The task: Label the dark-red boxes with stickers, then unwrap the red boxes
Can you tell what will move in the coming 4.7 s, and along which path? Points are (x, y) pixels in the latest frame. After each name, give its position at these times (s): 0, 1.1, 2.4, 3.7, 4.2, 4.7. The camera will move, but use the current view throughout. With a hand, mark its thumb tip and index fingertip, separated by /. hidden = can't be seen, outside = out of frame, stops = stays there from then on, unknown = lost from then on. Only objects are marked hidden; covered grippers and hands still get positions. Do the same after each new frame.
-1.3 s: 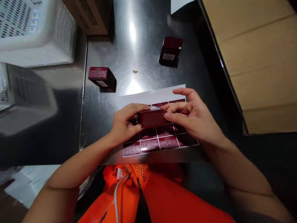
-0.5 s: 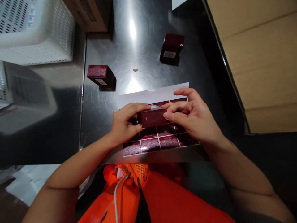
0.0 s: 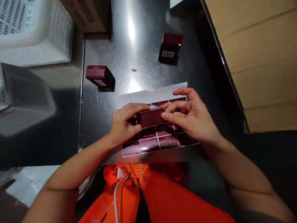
dark-red box: (149, 118) (153, 107) (117, 74) (106, 75) (99, 74) (97, 74)
dark-red box: (99, 76) (99, 76) (101, 77) (87, 77) (73, 78) hidden
left hand: (148, 121)/(150, 109) (144, 121)/(138, 87) (106, 83)/(93, 66) (92, 83)/(79, 72) (86, 82)/(74, 68) unknown
right hand: (162, 114)/(173, 95) (169, 104)/(156, 95) (121, 83)/(122, 65) (112, 81)/(104, 68) (105, 80)/(96, 66) (102, 79)/(94, 65)

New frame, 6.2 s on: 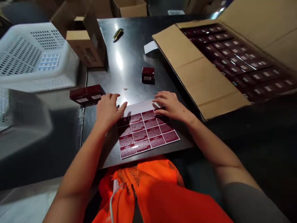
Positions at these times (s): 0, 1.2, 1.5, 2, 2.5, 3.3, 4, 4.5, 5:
sheet of dark-red stickers: (145, 128) (153, 119) (151, 115) (154, 114) (150, 120) (151, 122) stops
dark-red sticker: (123, 122) (123, 122) (123, 122) (135, 111) (140, 110) (133, 103) (173, 67) (200, 42) outside
left hand: (126, 104)/(121, 99) (130, 112)/(129, 102) (128, 107)/(128, 101) (130, 105)/(130, 105) (124, 106)/(123, 101) (131, 106)/(129, 106) (138, 111)/(137, 109) (134, 107)/(135, 106) (135, 108)/(133, 104)
right hand: (153, 113)/(151, 104) (142, 116)/(141, 96) (141, 109)/(136, 99) (135, 108)/(129, 107) (142, 105)/(140, 107) (140, 102)/(142, 102) unknown

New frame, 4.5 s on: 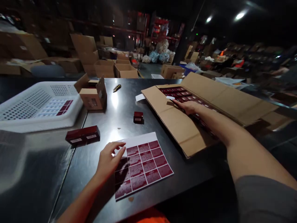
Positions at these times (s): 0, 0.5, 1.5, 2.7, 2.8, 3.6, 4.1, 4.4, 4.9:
dark-red box: hidden (166, 103) (130, 152) (130, 151) (132, 152) (131, 149) (126, 153) (128, 149) (129, 148)
dark-red sticker: (170, 98) (185, 84) (140, 125) (142, 121) (143, 118) (143, 123) (138, 123) (144, 120) (144, 127)
left hand: (125, 147)/(126, 145) (126, 148)/(124, 143) (129, 159)/(125, 140) (130, 158)/(126, 143) (130, 158)/(127, 148) (131, 156)/(127, 144) (131, 158)/(125, 138) (131, 157)/(120, 134) (126, 153)/(125, 143)
right hand: (184, 111)/(176, 103) (167, 111)/(182, 87) (134, 151)/(140, 129) (133, 159)/(142, 125) (133, 160)/(142, 124) (133, 158)/(145, 126) (131, 163)/(139, 128) (134, 156)/(145, 125) (145, 139)/(150, 129)

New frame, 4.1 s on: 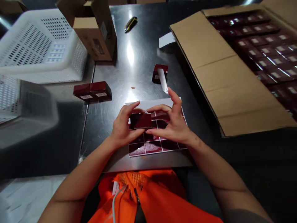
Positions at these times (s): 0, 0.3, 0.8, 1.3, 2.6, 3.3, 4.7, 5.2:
dark-red box: (141, 121) (143, 117) (145, 115) (149, 118) (149, 118) (149, 119) (125, 98) (124, 97)
dark-red sticker: (163, 81) (174, 76) (174, 88) (154, 116) (152, 118) (151, 118) hidden hidden
left hand: (146, 126)/(140, 102) (146, 126)/(132, 96) (141, 120)/(140, 108) (141, 122)/(144, 111) (141, 121)/(143, 111) (142, 122)/(144, 112) (122, 97)/(120, 96) (121, 97)/(119, 96)
right hand: (146, 133)/(162, 89) (150, 127)/(174, 84) (171, 108)/(185, 92) (160, 115)/(158, 104) (159, 117)/(163, 95) (159, 116)/(164, 95) (150, 113)/(149, 111) (151, 115)/(152, 116)

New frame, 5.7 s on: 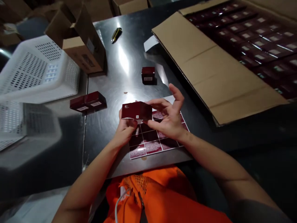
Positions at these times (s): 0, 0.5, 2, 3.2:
dark-red box: (136, 111) (141, 117) (141, 120) (146, 124)
dark-red sticker: (162, 74) (156, 104) (143, 119) (147, 123)
left hand: (136, 122)/(132, 104) (140, 122)/(136, 111) (139, 124)/(138, 113) (142, 129)/(140, 115)
right hand: (143, 120)/(164, 86) (165, 100)/(166, 97) (148, 115)/(148, 112) (146, 118)/(146, 102)

